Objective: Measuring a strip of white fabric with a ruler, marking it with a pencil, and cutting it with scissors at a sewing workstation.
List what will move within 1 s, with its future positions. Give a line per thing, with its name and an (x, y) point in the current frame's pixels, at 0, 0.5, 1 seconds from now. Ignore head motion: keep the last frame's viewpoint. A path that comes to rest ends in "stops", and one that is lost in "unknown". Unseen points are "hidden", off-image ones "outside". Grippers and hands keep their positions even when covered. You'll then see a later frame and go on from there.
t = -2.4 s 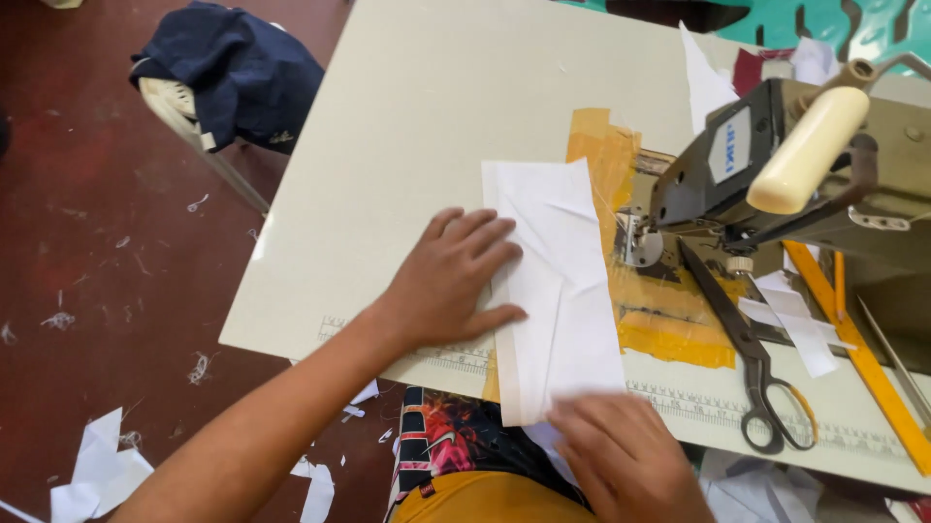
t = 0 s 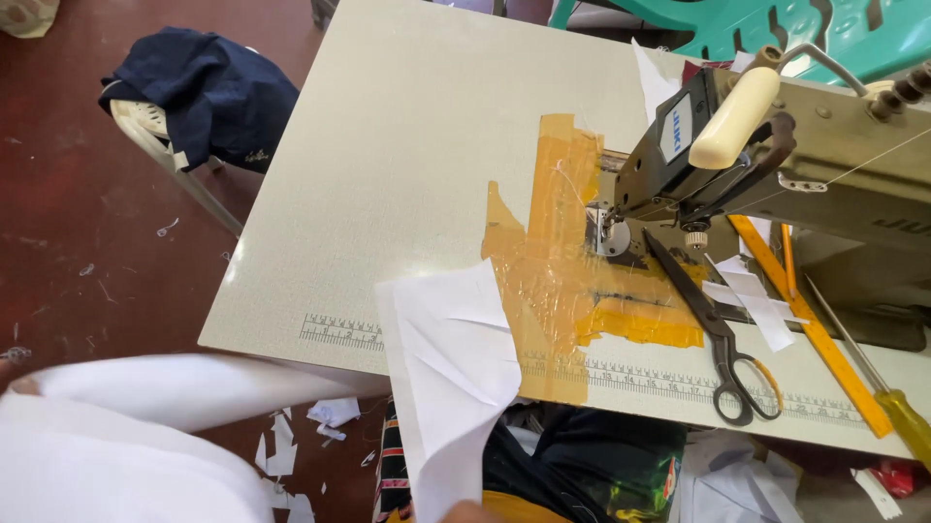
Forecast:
white fabric strip: hidden (351, 329) (556, 231)

